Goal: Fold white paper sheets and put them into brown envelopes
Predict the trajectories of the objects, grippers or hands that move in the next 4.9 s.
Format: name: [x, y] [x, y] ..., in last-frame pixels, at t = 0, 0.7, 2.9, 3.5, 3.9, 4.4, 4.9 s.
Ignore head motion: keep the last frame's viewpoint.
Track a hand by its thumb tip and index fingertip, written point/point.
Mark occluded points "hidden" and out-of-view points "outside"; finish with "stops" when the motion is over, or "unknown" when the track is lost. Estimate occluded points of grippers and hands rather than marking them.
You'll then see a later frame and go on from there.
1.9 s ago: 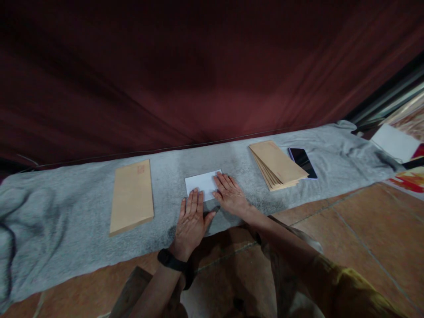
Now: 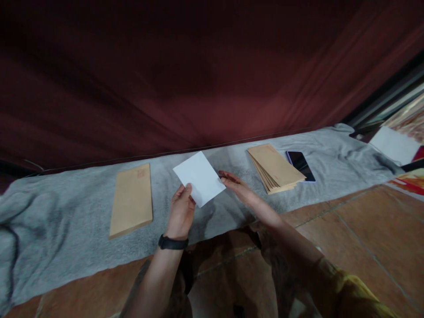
folded white paper sheet: [199, 178] [209, 205] hidden [222, 178] stops
brown envelope with red stamp mark: [131, 199] [131, 199] [168, 204] [169, 205] [170, 203] stops
left hand: [193, 184]/[193, 182] [195, 191]/[194, 191] [189, 206]/[184, 203] [195, 212]/[185, 186] [194, 212]/[186, 182] [194, 212]/[187, 182] [194, 211]/[189, 180]

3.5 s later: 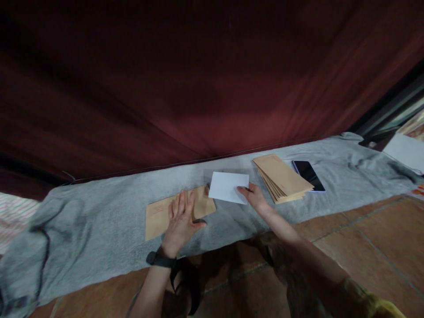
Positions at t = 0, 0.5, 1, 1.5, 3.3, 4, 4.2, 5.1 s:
folded white paper sheet: [229, 187] [228, 189] [226, 188] [228, 188] hidden [224, 198] [221, 199] [220, 198]
left hand: [203, 221]/[194, 195] [202, 221]/[196, 191] [203, 221]/[197, 191] [203, 220]/[199, 189] [203, 222]/[203, 192] [204, 222]/[203, 191] [205, 223]/[203, 191] [157, 211]/[159, 205]

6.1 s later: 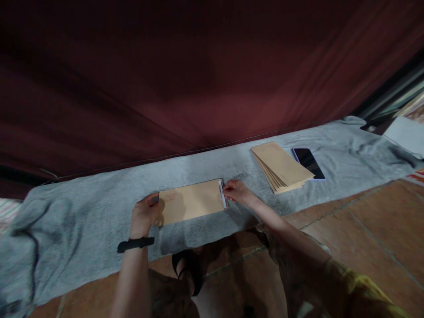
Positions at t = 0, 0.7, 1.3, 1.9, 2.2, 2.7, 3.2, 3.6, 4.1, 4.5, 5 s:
brown envelope with red stamp mark: [191, 201] [190, 202] [189, 191] [195, 191] [194, 191] [200, 190] stops
left hand: [161, 203]/[161, 196] [162, 203]/[160, 196] [160, 188]/[158, 180] [220, 194]/[218, 183] [232, 211]/[226, 196] [220, 217]/[224, 212] [214, 222]/[218, 224] [213, 222]/[216, 223] [210, 221]/[213, 213] [223, 227]/[223, 208] [231, 232]/[221, 209]
right hand: [225, 194]/[222, 196] [224, 195]/[222, 200] [220, 192]/[219, 196] [234, 183]/[231, 186] [230, 183]/[226, 184] [235, 192]/[237, 196] [237, 205]/[230, 205] [231, 200]/[231, 202] [231, 199]/[231, 201] [231, 198]/[230, 198] [218, 230]/[213, 205]

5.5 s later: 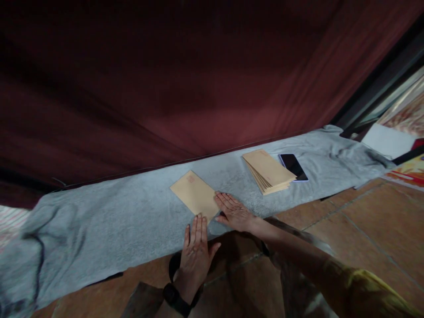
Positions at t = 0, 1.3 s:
brown envelope with red stamp mark: [197, 196] [197, 184]
left hand: [216, 240]/[207, 219] [208, 199]/[206, 194]
right hand: [217, 219]/[216, 199] [226, 201]/[216, 185]

